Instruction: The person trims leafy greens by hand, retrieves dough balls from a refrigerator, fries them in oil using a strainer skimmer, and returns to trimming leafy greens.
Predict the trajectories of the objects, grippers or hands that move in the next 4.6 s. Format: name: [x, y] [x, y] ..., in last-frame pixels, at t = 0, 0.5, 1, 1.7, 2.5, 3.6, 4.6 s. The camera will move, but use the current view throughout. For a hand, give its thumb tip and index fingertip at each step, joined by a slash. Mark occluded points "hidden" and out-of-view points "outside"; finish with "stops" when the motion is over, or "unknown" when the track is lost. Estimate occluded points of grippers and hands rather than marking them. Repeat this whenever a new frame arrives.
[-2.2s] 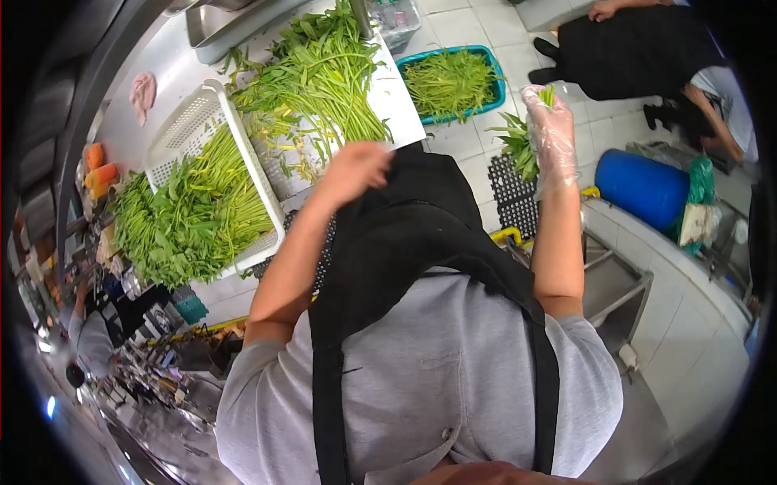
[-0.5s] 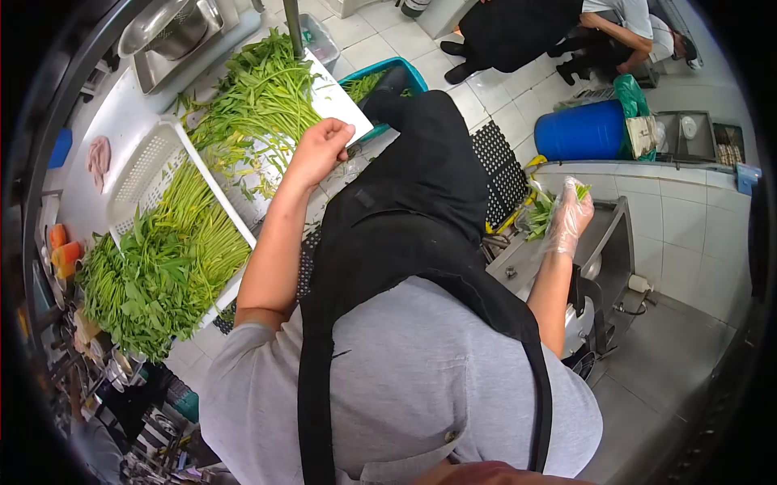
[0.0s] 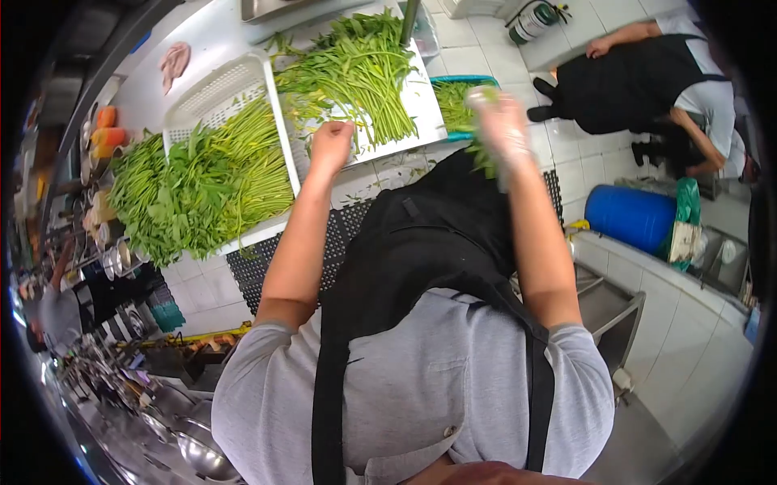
handful of plucked green leaves: [486, 143] hidden hidden hidden hidden [409, 9] [463, 7]
bunch of water spinach stalks: [340, 87] [352, 81] [322, 84] [307, 60] [263, 27] [358, 67] [351, 40]
left hand: [351, 121]/[348, 127] [373, 108]/[367, 107] [345, 105]/[341, 110] [303, 83]/[316, 95] [251, 55]/[291, 57] [361, 92]/[357, 92] [305, 81]/[316, 53]
right hand: [477, 99]/[478, 100] [383, 99]/[392, 98] [390, 101]/[400, 92] [383, 85]/[379, 75] [358, 67]/[370, 64] [394, 60]/[355, 47] [456, 6]/outside

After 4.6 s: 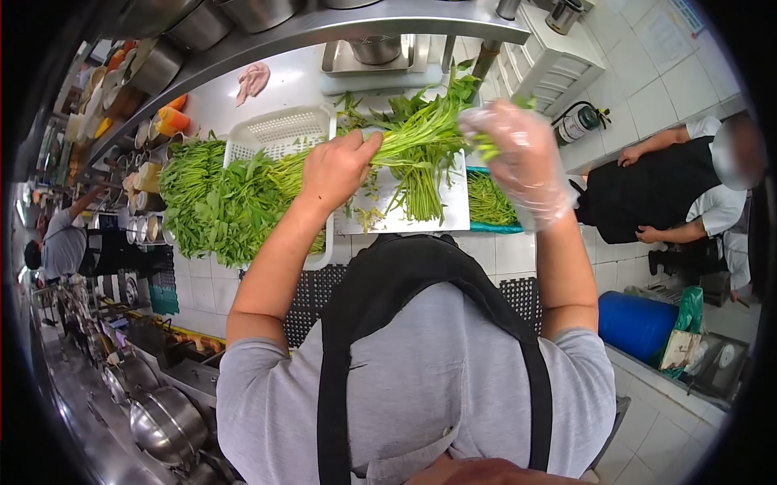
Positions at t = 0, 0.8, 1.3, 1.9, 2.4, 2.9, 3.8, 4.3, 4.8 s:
handful of plucked green leaves: [492, 136] [458, 136] [468, 149] [459, 119] [506, 112] [495, 109] [438, 111] [518, 178] [484, 117]
bunch of water spinach stalks: [407, 133] [404, 143] [412, 128] [415, 143] [366, 129] [398, 119] [399, 143] [340, 144] [341, 120]
left hand: [364, 157]/[377, 137] [389, 166]/[386, 165] [386, 155]/[386, 150] [399, 158]/[395, 152] [352, 155]/[346, 161] [362, 148]/[361, 143] [389, 162]/[383, 160] [319, 180]/[324, 181] [324, 150]/[328, 143]
right hand: [487, 133]/[474, 116] [459, 155]/[445, 137] [465, 164]/[451, 135] [457, 103]/[450, 92] [524, 77]/[510, 69] [484, 91]/[470, 76] [431, 156]/[411, 143] [523, 130]/[519, 127] [459, 114]/[463, 94]

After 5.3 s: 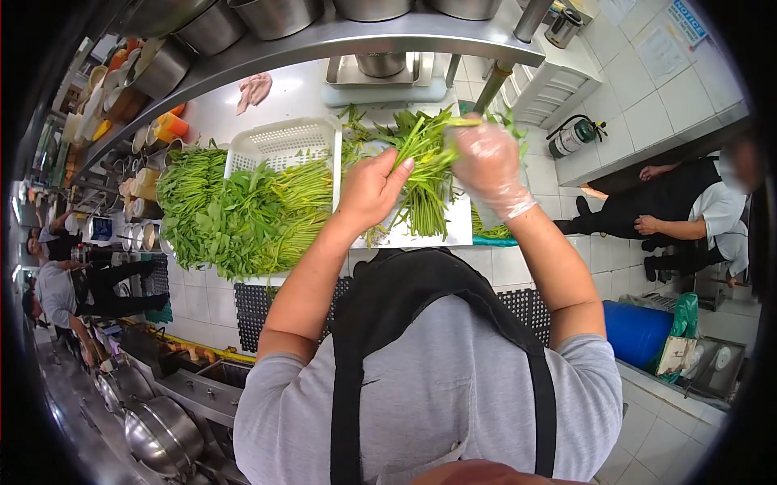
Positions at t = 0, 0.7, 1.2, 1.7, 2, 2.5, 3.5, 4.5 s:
handful of plucked green leaves: [504, 131] [512, 112] [474, 125] [506, 146] [455, 173] [461, 136] [485, 127] [476, 153]
bunch of water spinach stalks: [415, 143] [412, 147] [398, 153] [384, 140] [382, 140] [388, 144] [384, 145] [369, 140]
left hand: [409, 167]/[397, 172] [396, 169]/[374, 180] [387, 170]/[380, 170] [379, 164]/[376, 150] [382, 161]/[381, 151] [385, 169]/[376, 168] [384, 162]/[388, 159] [378, 170]/[373, 165]
right hand: [458, 140]/[452, 127] [471, 137]/[454, 120] [463, 116]/[461, 103] [483, 123]/[480, 109] [439, 179]/[423, 159] [444, 161]/[427, 143] [447, 154]/[432, 141] [458, 138]/[453, 122]

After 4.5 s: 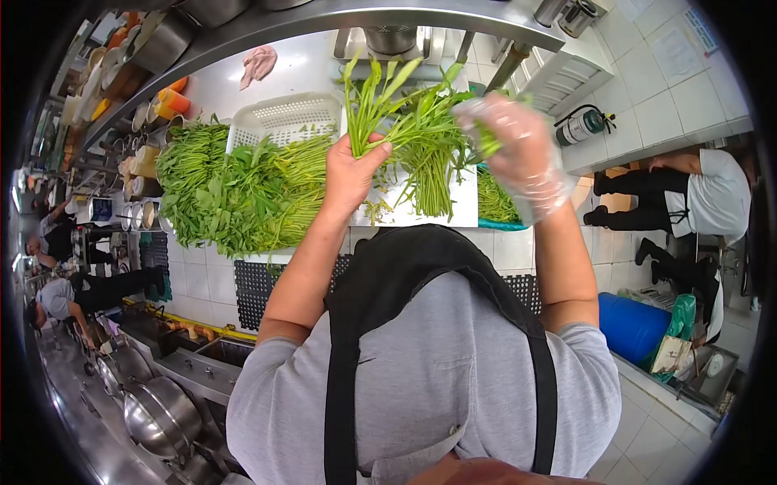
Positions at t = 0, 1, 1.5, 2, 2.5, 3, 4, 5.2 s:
handful of plucked green leaves: [492, 133] [530, 114] [523, 110] [480, 113] [526, 110] [489, 94] [522, 95] [529, 112]
bunch of water spinach stalks: [379, 115] [362, 125] [372, 115] [384, 116] [364, 116] [371, 105] [381, 106] [383, 104]
left hand: [387, 146]/[382, 141] [362, 138]/[358, 145] [377, 129]/[378, 137] [396, 132]/[393, 146] [371, 135]/[367, 143] [382, 129]/[377, 138] [392, 137]/[386, 132] [390, 133]/[391, 132]
right hand: [474, 117]/[470, 100] [539, 80]/[540, 73] [475, 132]/[462, 115] [430, 153]/[414, 139] [550, 75]/[543, 73] [460, 134]/[439, 114] [485, 121]/[469, 103] [491, 133]/[478, 115]

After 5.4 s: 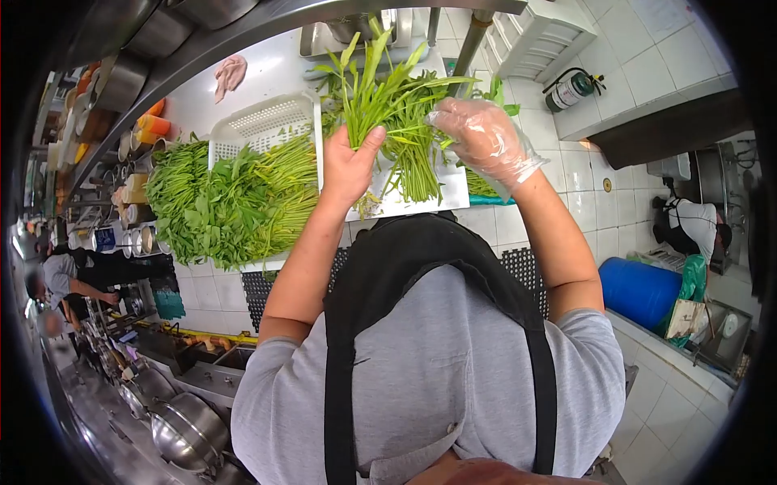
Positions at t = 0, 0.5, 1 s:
handful of plucked green leaves: [492, 102] [586, 206] [571, 233]
bunch of water spinach stalks: [367, 97] [523, 115] [514, 164]
left hand: [379, 128]/[379, 123] [518, 144]/[512, 133] [524, 104]/[518, 110]
right hand: [457, 136]/[440, 120] [609, 181]/[606, 179] [596, 210]/[591, 213]

